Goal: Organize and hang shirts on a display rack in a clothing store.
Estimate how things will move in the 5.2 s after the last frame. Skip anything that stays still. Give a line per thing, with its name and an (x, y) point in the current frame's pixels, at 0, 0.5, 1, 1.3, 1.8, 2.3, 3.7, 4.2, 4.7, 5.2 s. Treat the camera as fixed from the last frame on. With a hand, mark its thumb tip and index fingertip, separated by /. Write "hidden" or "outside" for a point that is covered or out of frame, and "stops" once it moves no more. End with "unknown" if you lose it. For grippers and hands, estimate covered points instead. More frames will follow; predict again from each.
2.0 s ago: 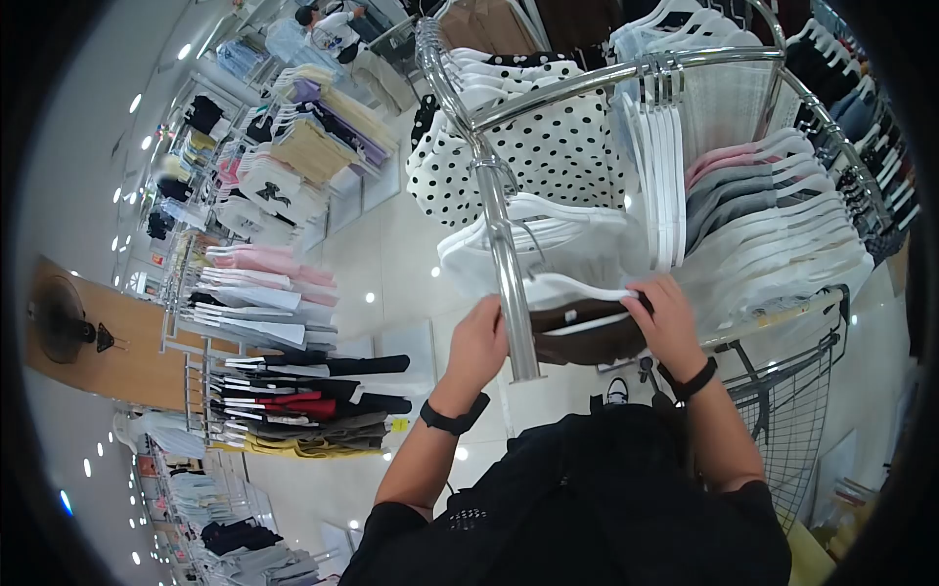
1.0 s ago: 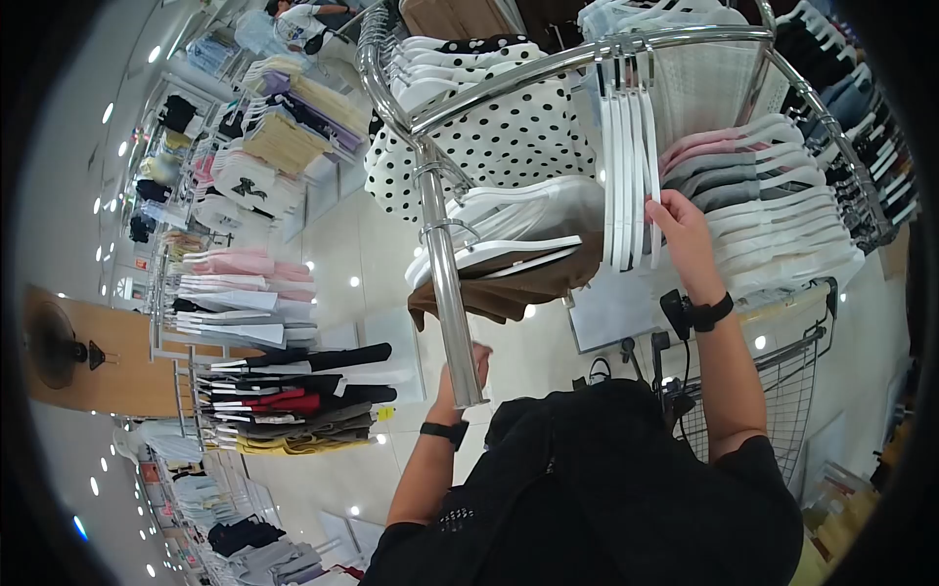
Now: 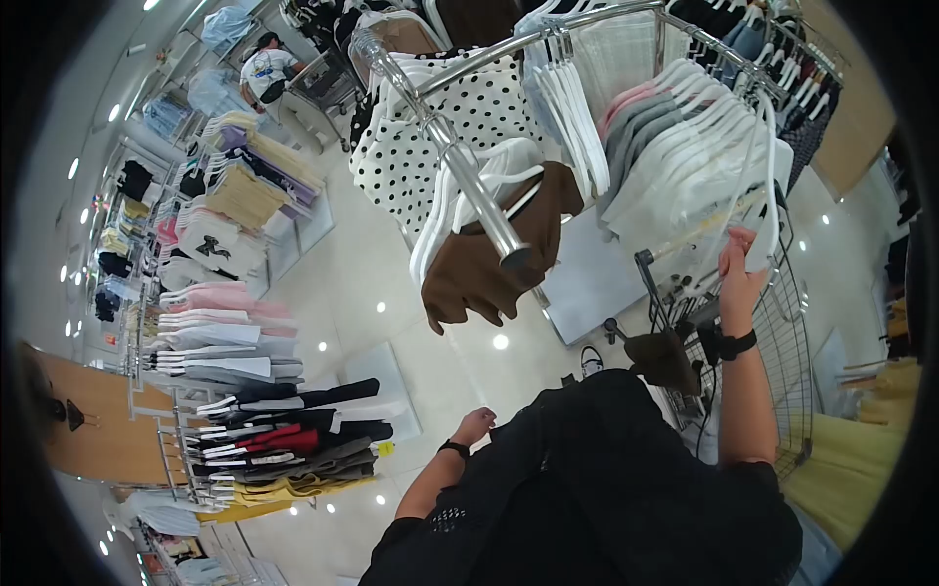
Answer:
white hanger: (764, 168) (780, 400) (749, 436) (739, 434) (726, 451) (728, 455) (770, 502) (727, 561) (717, 569) (809, 502)
brown T-shirt: hidden (695, 470) (695, 470) (695, 470) (695, 470) (701, 470) (713, 508) (723, 507) (709, 487) (665, 527)
left hand: (492, 412)/(494, 413) (500, 488)/(498, 487) (543, 450)/(542, 453) (636, 446)/(634, 448) (601, 480)/(596, 480) (632, 478)/(626, 479) (645, 498)/(648, 487) (689, 563)/(702, 540) (671, 523)/(677, 502) (700, 529)/(710, 511)
right hand: (731, 239)/(729, 227) (762, 412)/(758, 404) (735, 456)/(737, 454) (725, 459)/(726, 454) (721, 460)/(719, 457) (723, 463)/(722, 456) (744, 515)/(752, 505) (706, 578)/(713, 566) (723, 562)/(718, 558) (782, 525)/(792, 492)

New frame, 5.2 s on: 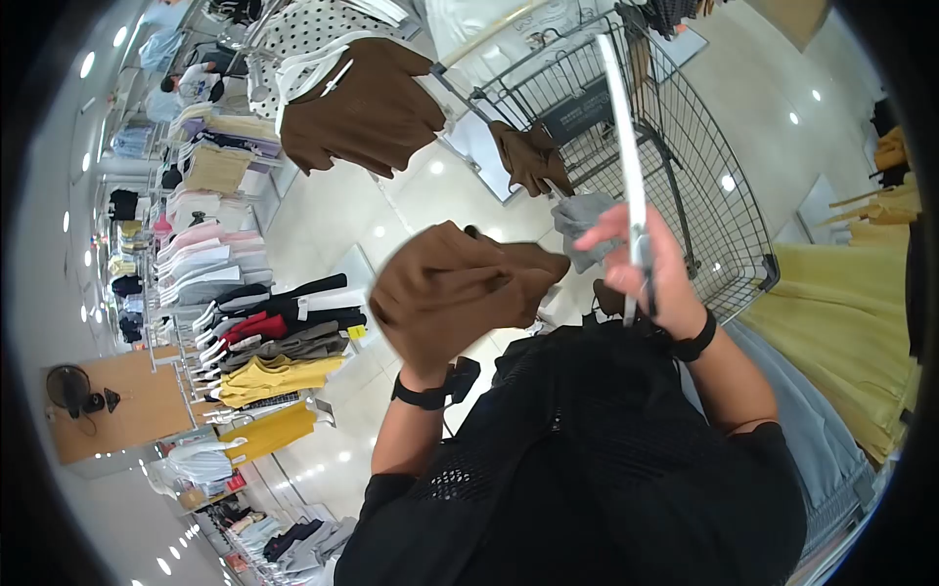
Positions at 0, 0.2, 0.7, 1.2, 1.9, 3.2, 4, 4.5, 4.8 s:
white hanger: (635, 220) (524, 255) (508, 259) (454, 133) (492, 233) (481, 303) (523, 280) (499, 286) (451, 263)
brown T-shirt: (458, 289) (506, 274) (524, 301) (444, 263) (407, 304) (415, 319) (443, 309) (486, 281) (469, 286)
left hand: (487, 285)/(471, 247) (494, 270)/(480, 256) (484, 319)/(471, 303) (351, 316)/(338, 309) (293, 351)/(287, 348) (372, 372)/(353, 370) (378, 341)/(361, 341) (460, 297)/(450, 289) (434, 277)/(430, 260)
right hand: (605, 274)/(605, 213) (518, 339)/(493, 255) (513, 275)/(501, 270) (447, 159)/(441, 142) (479, 249)/(493, 232) (464, 254)/(447, 298) (527, 252)/(542, 267) (494, 292)/(502, 284) (446, 260)/(450, 244)

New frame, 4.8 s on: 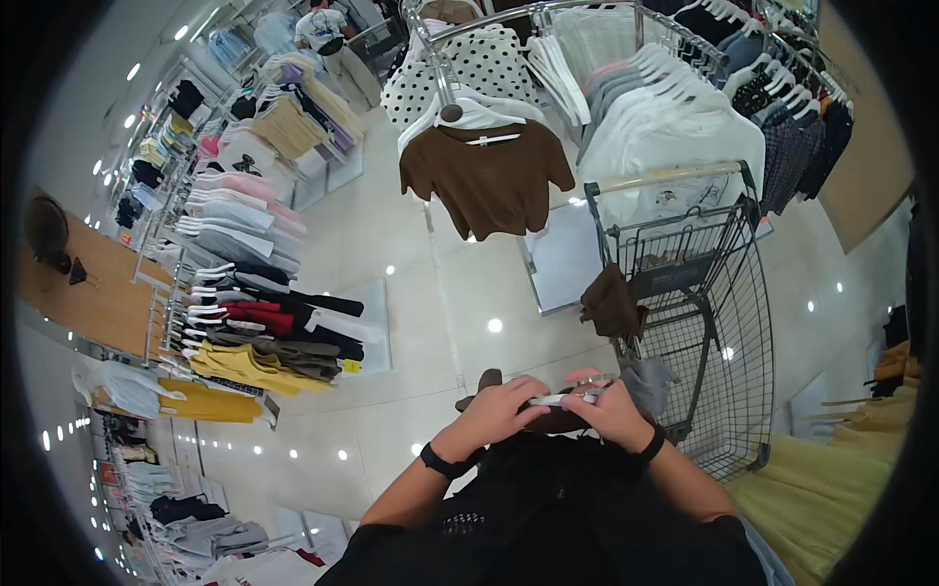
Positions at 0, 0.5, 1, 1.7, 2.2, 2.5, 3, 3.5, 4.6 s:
white hanger: (560, 398) (478, 307) (491, 175) (483, 142) (490, 140) (486, 122) stops
brown T-shirt: (550, 416) (466, 315) (476, 192) (488, 143) (494, 139) (493, 118) (480, 275) stops
left hand: (542, 405)/(541, 387) (445, 304)/(444, 294) (452, 181)/(451, 173) (456, 158)/(454, 151) (463, 147)/(459, 142) (456, 129)/(451, 128) (449, 132)/(445, 130) (426, 151)/(427, 146) (454, 370)/(437, 364)
right hand: (565, 398)/(568, 382) (509, 313)/(513, 302) (521, 181)/(527, 170) (509, 129)/(514, 123) (517, 134)/(518, 123) (514, 114)/(518, 104) (503, 123)/(499, 115) (507, 115)/(503, 104) (519, 294)/(518, 294)

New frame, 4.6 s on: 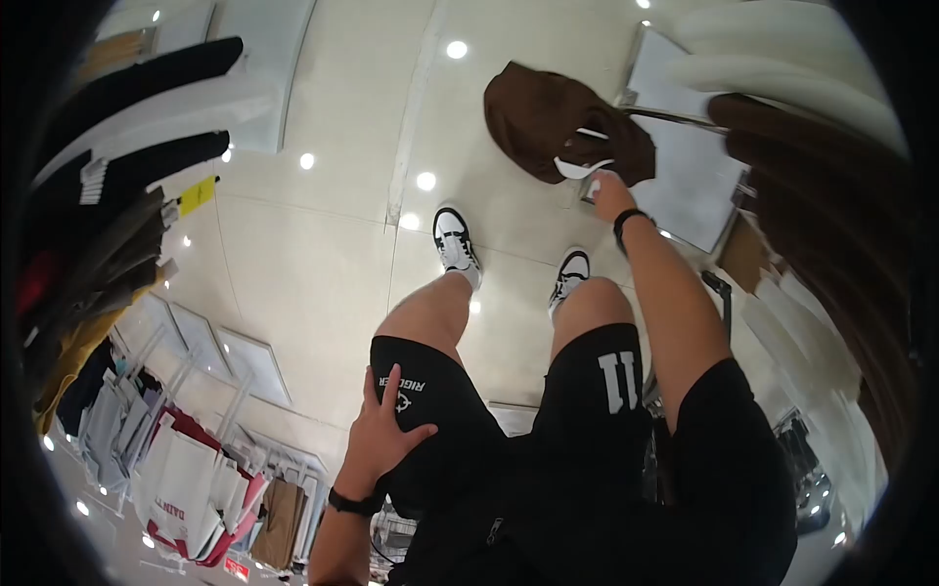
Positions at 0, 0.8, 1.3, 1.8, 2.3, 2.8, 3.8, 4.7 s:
white hanger: (578, 167) (577, 176) (567, 162) (628, 491) hidden hidden hidden hidden
brown T-shirt: (560, 125) (551, 139) (522, 148) outside hidden hidden hidden hidden
left hand: (435, 427)/(392, 362) (433, 426)/(387, 359) (436, 431)/(402, 362) (391, 428)/(394, 381) unknown
right hand: (597, 183)/(594, 175) (591, 185)/(586, 176) (575, 172)/(584, 165) (632, 503)/(653, 491) unknown

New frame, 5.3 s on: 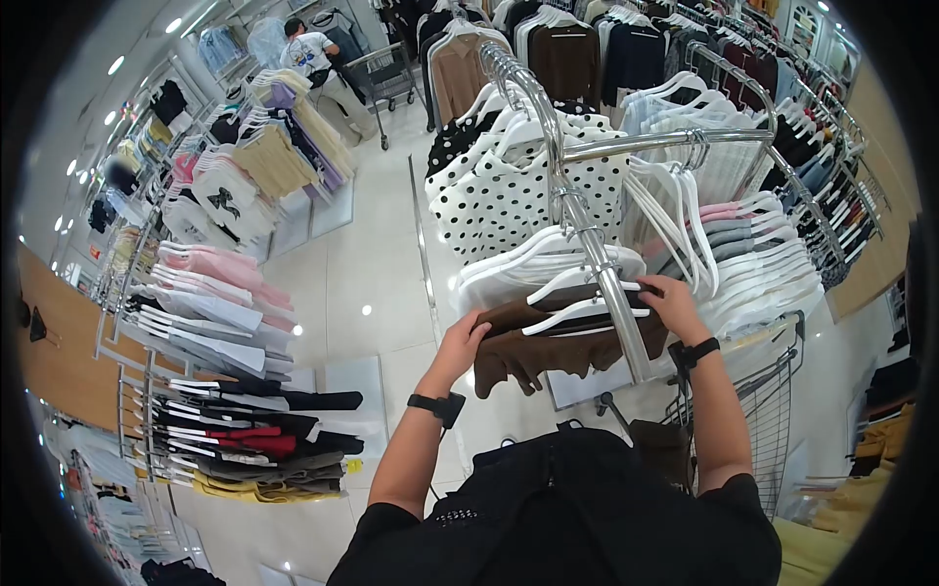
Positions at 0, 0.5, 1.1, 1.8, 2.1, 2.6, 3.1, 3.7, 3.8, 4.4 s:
white hanger: (700, 227) (700, 227) (700, 227) (702, 218) (706, 210) (736, 358) (575, 517) (532, 483) (545, 468) (562, 444)
left hand: (488, 323)/(491, 312) (465, 385)/(461, 375) (474, 469)/(479, 465) (505, 526)/(504, 522) (502, 526)/(500, 524) (503, 511)/(502, 510) (535, 521)/(531, 503) (504, 502)/(500, 498) (505, 486)/(500, 482) (532, 465)/(527, 462)
right hand: (643, 291)/(641, 274) (658, 338)/(664, 332) (697, 334)/(696, 332) (673, 247)/(679, 233) (704, 239)/(703, 239) (735, 419)/(733, 415) (613, 535)/(617, 527) (584, 469)/(584, 457) (629, 375)/(628, 364) (611, 324)/(618, 320)

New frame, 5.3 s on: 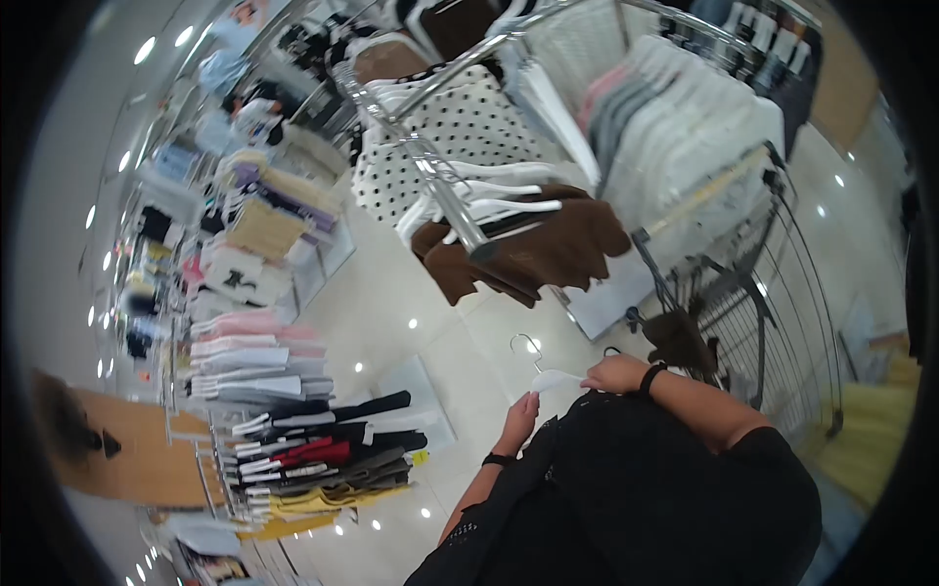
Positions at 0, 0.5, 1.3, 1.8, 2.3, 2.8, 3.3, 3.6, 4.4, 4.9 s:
white hanger: (555, 381) (612, 447) (685, 459) (669, 495) (646, 485) (670, 489) (737, 462) (810, 430) (833, 438) (751, 525)
gray shirt: (722, 405) (722, 405) (722, 405) (722, 405) (722, 405) (722, 405) (722, 405) (725, 402) (767, 479) (666, 534)
left hand: (534, 391)/(535, 405) (590, 453)/(582, 457) (644, 474)/(644, 470) (641, 508)/(636, 506) (617, 501)/(614, 501) (639, 507)/(630, 510) (686, 455)/(676, 439) (735, 435)/(738, 410) (820, 551)/(822, 521) outside
right hand: (583, 385)/(597, 384) (635, 465)/(645, 466) (721, 484)/(726, 480) (716, 500)/(716, 490) (678, 496)/(682, 484) (680, 504)/(686, 491) (763, 472)/(762, 469) (814, 446)/(811, 446) (825, 480)/(826, 441) (729, 557)/(731, 520)

